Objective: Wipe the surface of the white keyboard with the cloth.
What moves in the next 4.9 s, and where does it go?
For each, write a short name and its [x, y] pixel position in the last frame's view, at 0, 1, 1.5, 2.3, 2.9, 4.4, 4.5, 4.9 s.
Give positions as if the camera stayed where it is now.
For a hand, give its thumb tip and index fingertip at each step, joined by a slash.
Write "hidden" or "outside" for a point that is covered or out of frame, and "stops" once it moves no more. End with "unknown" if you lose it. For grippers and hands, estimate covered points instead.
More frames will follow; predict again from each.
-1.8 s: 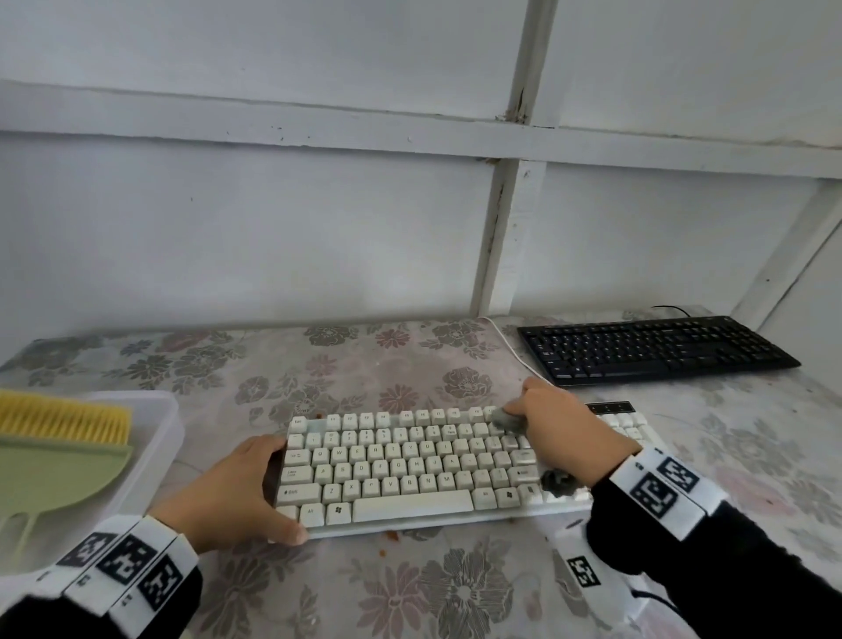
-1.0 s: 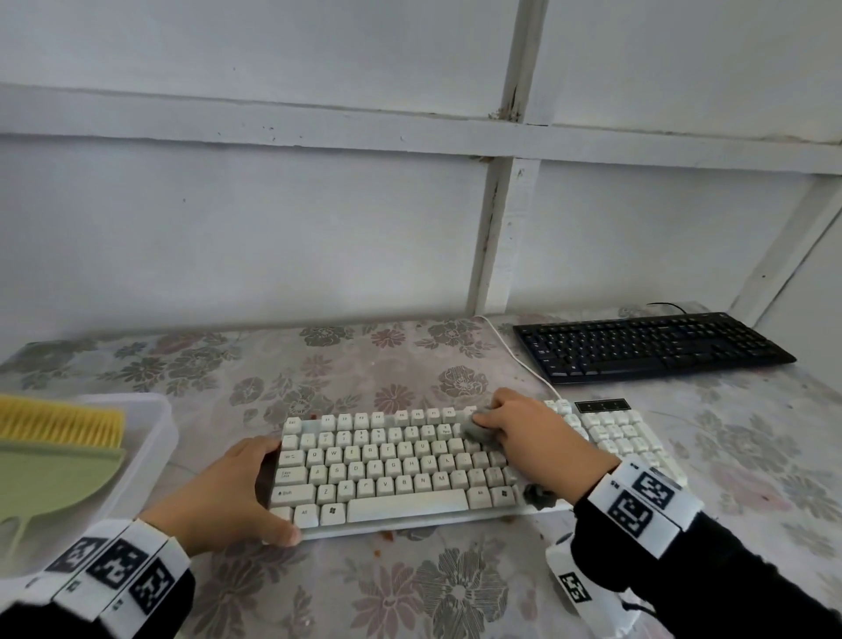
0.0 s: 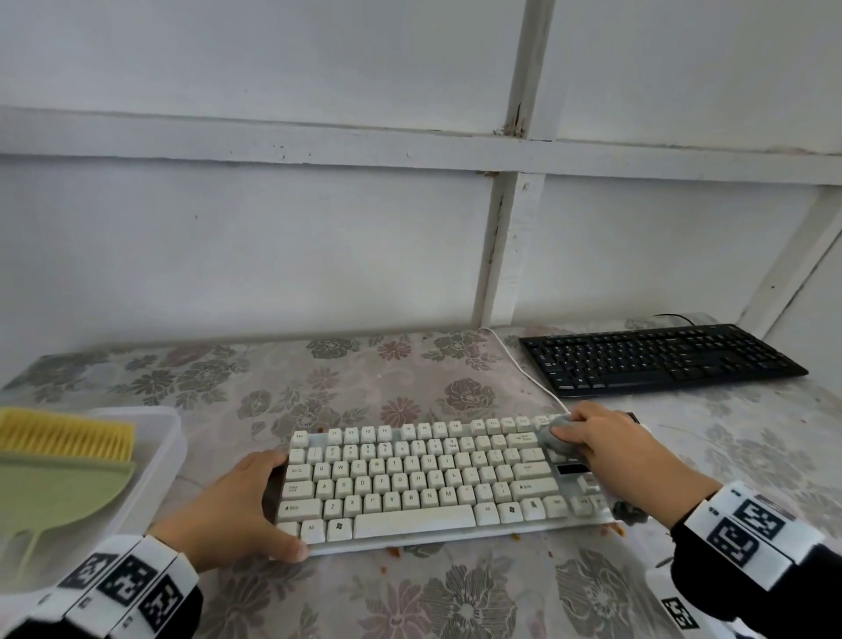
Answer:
grey cloth: [556, 439] [567, 439] [624, 414] [642, 439] [600, 436] [362, 469] [379, 467] [285, 483]
left hand: [313, 554]/[301, 451] [314, 558]/[301, 452] [308, 576]/[305, 455] [308, 566]/[307, 456] [310, 573]/[303, 457] [310, 553]/[304, 447] stops
right hand: [585, 440]/[557, 441] [589, 443]/[565, 446] [640, 414]/[619, 415] [650, 431]/[630, 439] [612, 428]/[597, 440] [386, 473]/[367, 491] [407, 473]/[387, 492] [301, 483]/[292, 492]

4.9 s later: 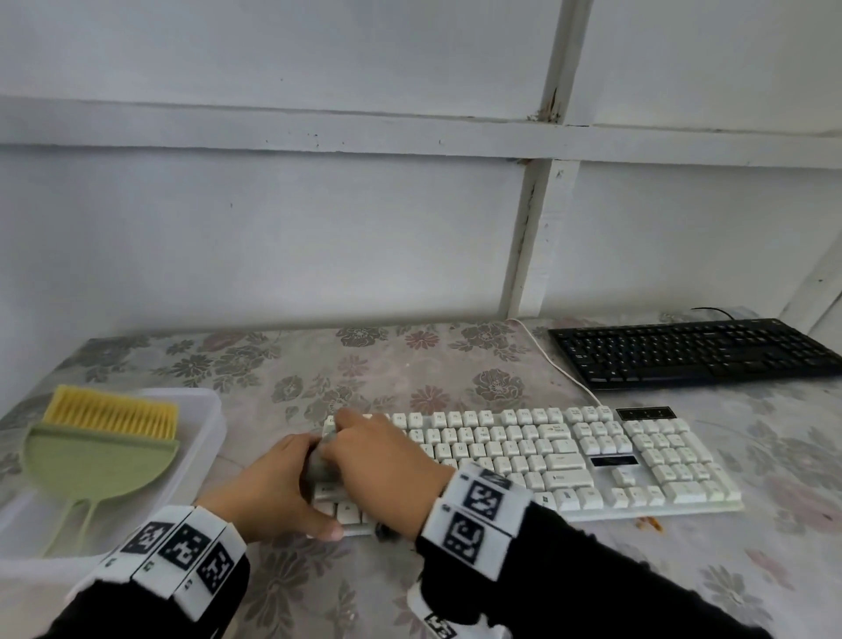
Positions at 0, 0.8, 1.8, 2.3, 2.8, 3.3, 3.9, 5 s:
grey cloth: [321, 465] [409, 457] [445, 451] [508, 443] [562, 450] [495, 458] [603, 428] [585, 452]
right hand: [337, 465]/[327, 474] [432, 457]/[425, 477] [469, 457]/[456, 477] [517, 438]/[509, 456] [559, 449]/[549, 455] [501, 447]/[500, 461] [605, 422]/[633, 440] [590, 444]/[588, 457]

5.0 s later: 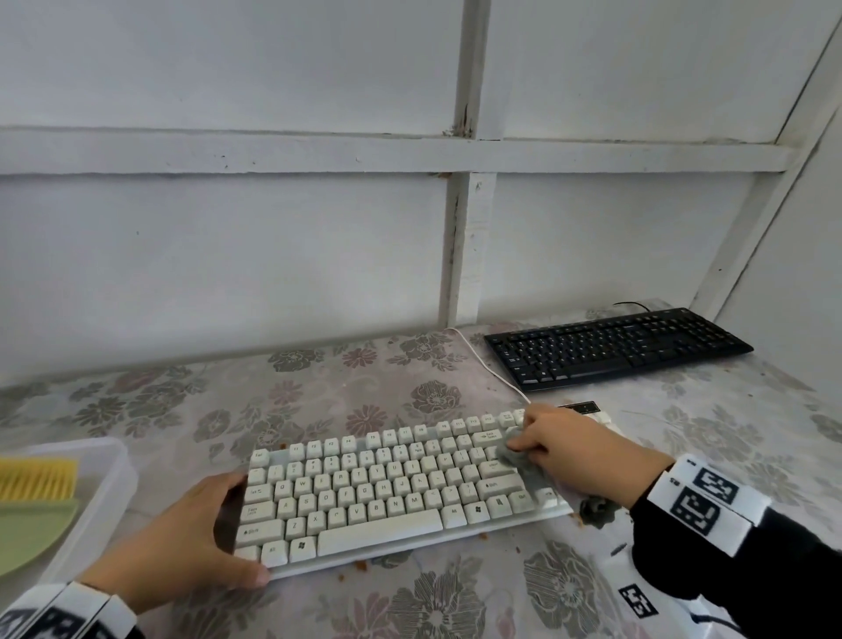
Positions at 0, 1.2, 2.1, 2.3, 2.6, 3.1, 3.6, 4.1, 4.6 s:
grey cloth: [516, 456] [612, 435] [612, 433] [611, 431] [602, 415] [265, 491] [281, 512] [338, 499] [272, 516]
right hand: [519, 447]/[519, 460] [628, 427]/[617, 431] [610, 424]/[608, 439] [616, 422]/[607, 436] [606, 413]/[615, 433] [280, 487]/[275, 499] [309, 512]/[281, 527] [344, 485]/[352, 501] [281, 506]/[284, 506]

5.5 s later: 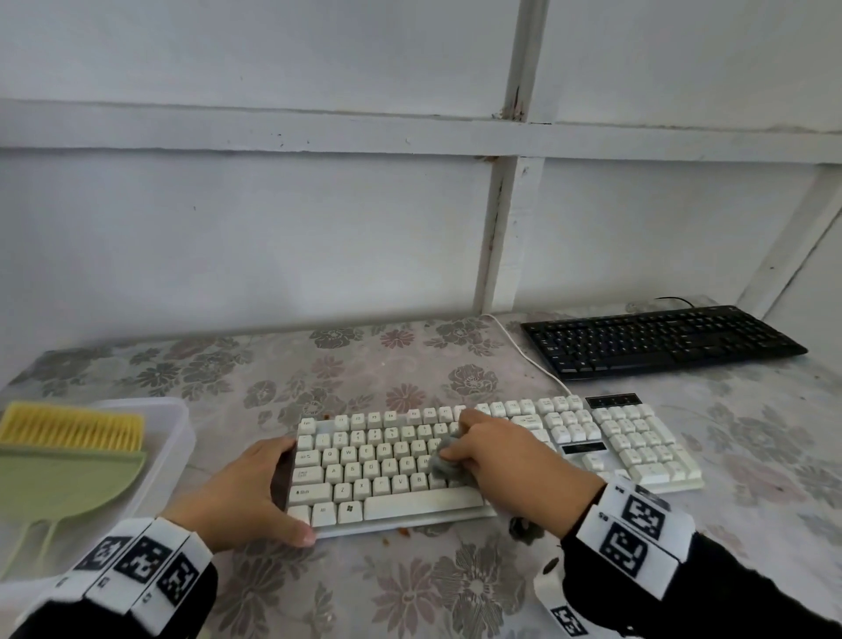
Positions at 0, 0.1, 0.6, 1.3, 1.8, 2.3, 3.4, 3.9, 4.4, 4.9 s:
grey cloth: [447, 464] [467, 461] [387, 475] [456, 464] [556, 445] [557, 456] [600, 441] [600, 452] [632, 452] [640, 449]
left hand: [319, 544]/[312, 439] [319, 545]/[310, 438] [321, 552]/[309, 442] [319, 550]/[311, 442] [320, 552]/[313, 439] [318, 548]/[313, 440] [318, 556]/[324, 445] [317, 558]/[327, 451] [319, 557]/[325, 444] [315, 553]/[317, 444]
right hand: [452, 455]/[440, 467] [469, 454]/[469, 465] [415, 469]/[410, 487] [463, 451]/[459, 464] [562, 436]/[564, 452] [556, 449]/[577, 468] [578, 439]/[601, 453] [594, 441]/[616, 461] [617, 437]/[615, 448] [632, 438]/[609, 441]

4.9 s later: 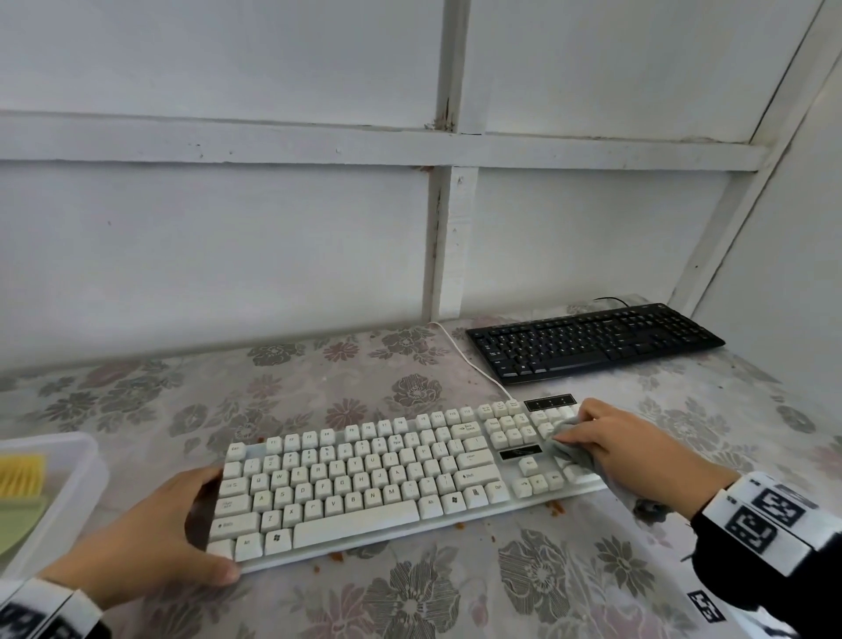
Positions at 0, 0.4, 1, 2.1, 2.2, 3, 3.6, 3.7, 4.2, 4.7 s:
grey cloth: [572, 449] [601, 444] [569, 446] [235, 528] [226, 535] [309, 500] [300, 515] [331, 512] [379, 501] [330, 504]
right hand: [565, 438]/[545, 443] [598, 429]/[577, 435] [567, 432]/[563, 445] [245, 516]/[226, 525] [239, 521]/[222, 527] [287, 493]/[305, 499] [308, 503]/[317, 516] [333, 491]/[342, 504] [370, 488]/[360, 500] [312, 502]/[320, 502]

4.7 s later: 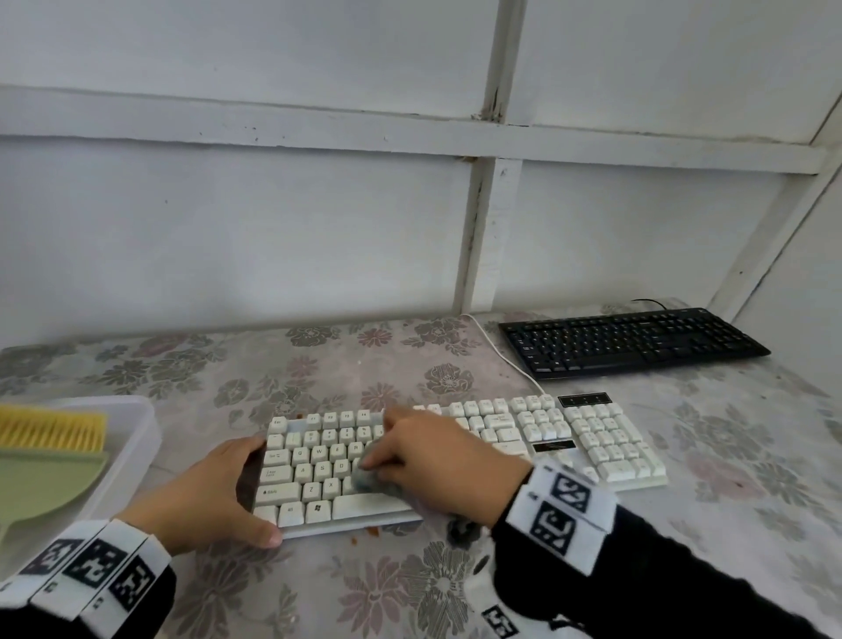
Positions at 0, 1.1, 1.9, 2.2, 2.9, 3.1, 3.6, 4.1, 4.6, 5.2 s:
grey cloth: [371, 480] [548, 471] [569, 455] [553, 465] [556, 468] [602, 471] [626, 472] [698, 476] [626, 466] [469, 467]
left hand: [284, 557]/[280, 440] [284, 555]/[294, 446] [281, 553]/[287, 441] [283, 555]/[293, 442] [280, 563]/[298, 447] [283, 561]/[299, 447] [285, 556]/[303, 446] [286, 561]/[305, 449] [277, 555]/[291, 448] [290, 551]/[295, 448]
right hand: [355, 476]/[360, 477] [532, 463]/[530, 474] [559, 445]/[569, 470] [540, 459]/[543, 472] [544, 458]/[538, 470] [576, 452]/[560, 457] [607, 454]/[599, 463] [676, 453]/[660, 454] [608, 447]/[594, 449] [440, 452]/[422, 444]

